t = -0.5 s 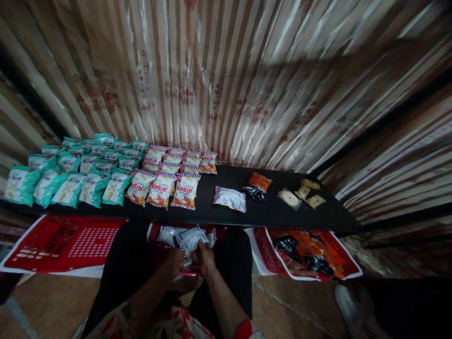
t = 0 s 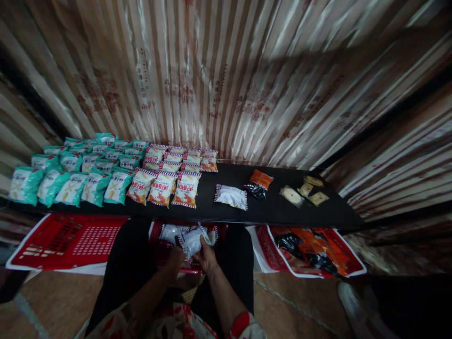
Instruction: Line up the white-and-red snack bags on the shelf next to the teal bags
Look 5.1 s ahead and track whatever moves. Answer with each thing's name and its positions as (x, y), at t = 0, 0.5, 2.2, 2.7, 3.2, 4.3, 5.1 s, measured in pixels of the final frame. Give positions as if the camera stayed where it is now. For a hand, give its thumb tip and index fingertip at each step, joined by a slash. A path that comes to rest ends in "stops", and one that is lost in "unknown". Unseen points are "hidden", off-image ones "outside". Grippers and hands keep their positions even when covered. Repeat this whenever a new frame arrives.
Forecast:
white-and-red snack bag: (194, 242) (192, 242) (190, 246) (187, 249) (190, 250) (190, 244) (190, 241)
right hand: (201, 234)/(200, 239) (201, 236)/(200, 239) (193, 238)/(191, 238) (192, 239)/(190, 239) (193, 241)/(191, 238) (197, 238)/(192, 243) (196, 243)/(204, 231)

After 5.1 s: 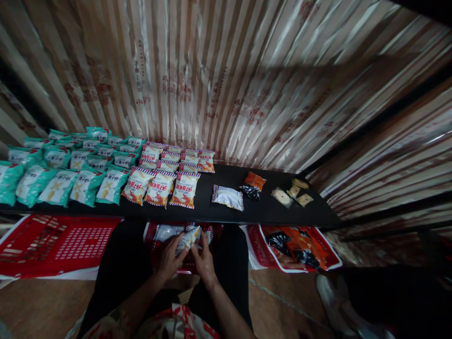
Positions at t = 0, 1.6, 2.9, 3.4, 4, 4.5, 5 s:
white-and-red snack bag: (188, 241) (182, 249) (192, 244) (195, 240) (200, 236) (205, 226) (211, 209)
left hand: (185, 247)/(185, 235) (185, 239)/(185, 241) (192, 237)/(189, 235) (197, 246)/(192, 237) (202, 243)/(198, 233) (206, 232)/(201, 222) (213, 218)/(207, 208)
right hand: (194, 244)/(202, 231) (189, 248)/(186, 238) (201, 243)/(197, 238) (205, 241)/(201, 238) (210, 238)/(205, 234) (213, 234)/(209, 227) (218, 217)/(215, 212)

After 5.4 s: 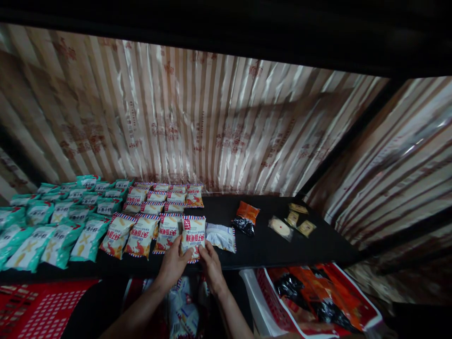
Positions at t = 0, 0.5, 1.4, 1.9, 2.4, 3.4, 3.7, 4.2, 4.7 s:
white-and-red snack bag: (193, 238) (199, 230) (202, 215) (201, 208) (197, 203) (196, 203) (195, 202) (195, 207) (195, 207)
left hand: (192, 249)/(188, 236) (198, 241)/(194, 230) (196, 225)/(193, 216) (198, 223)/(194, 215) (196, 219)/(192, 212) (195, 219)/(192, 212) (196, 222)/(194, 213) (198, 235)/(199, 227) (194, 258)/(201, 252)
right hand: (202, 246)/(197, 239) (208, 236)/(206, 227) (206, 220)/(206, 217) (204, 213)/(206, 210) (201, 209)/(203, 206) (200, 209)/(201, 205) (201, 210)/(204, 207) (203, 222)/(203, 217) (204, 242)/(202, 235)

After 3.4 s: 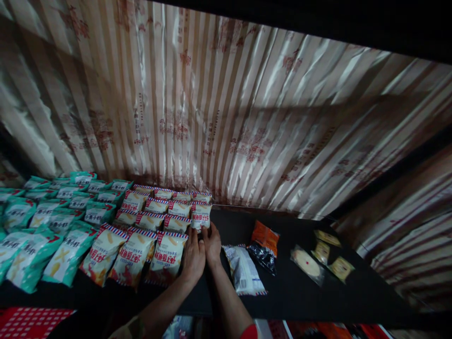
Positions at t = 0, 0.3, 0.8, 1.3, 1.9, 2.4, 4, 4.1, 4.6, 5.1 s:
white-and-red snack bag: (244, 270) (244, 270) (244, 270) (244, 270) (242, 279) (232, 291) outside outside outside outside
left hand: (199, 241)/(196, 230) (200, 244)/(198, 231) (201, 266)/(204, 253) (195, 304)/(203, 291) (191, 331)/(205, 323) (190, 332)/(201, 316) outside outside outside outside
right hand: (206, 227)/(208, 222) (207, 229)/(210, 224) (209, 247)/(208, 239) (208, 278)/(206, 264) (239, 288)/(241, 269) (235, 305)/(230, 282) unknown

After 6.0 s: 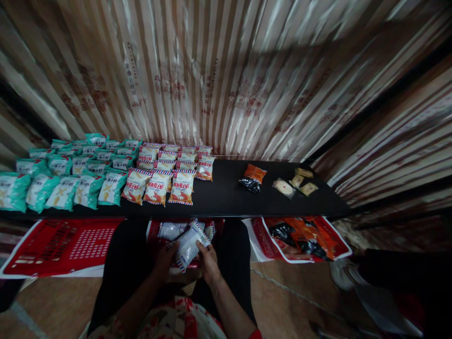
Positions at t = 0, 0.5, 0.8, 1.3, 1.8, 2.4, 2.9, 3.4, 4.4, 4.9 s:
white-and-red snack bag: (189, 247) (190, 249) (191, 250) (194, 252) (191, 247) (186, 249) (190, 245) (193, 244) (199, 240) (201, 236)
left hand: (180, 243)/(180, 246) (180, 246)/(180, 242) (182, 252)/(187, 245) (190, 271)/(195, 246) (183, 257)/(194, 245) (188, 247)/(193, 240) (187, 243)/(191, 234) (187, 237)/(190, 227) (193, 240)/(194, 236) unknown
right hand: (198, 241)/(201, 239) (197, 241)/(199, 239) (198, 241)/(199, 241) (201, 240)/(199, 241) (200, 240)/(208, 231) (193, 243)/(189, 238) (190, 245)/(191, 240) (196, 241)/(194, 237) (203, 236)/(198, 234) (207, 233)/(201, 231)

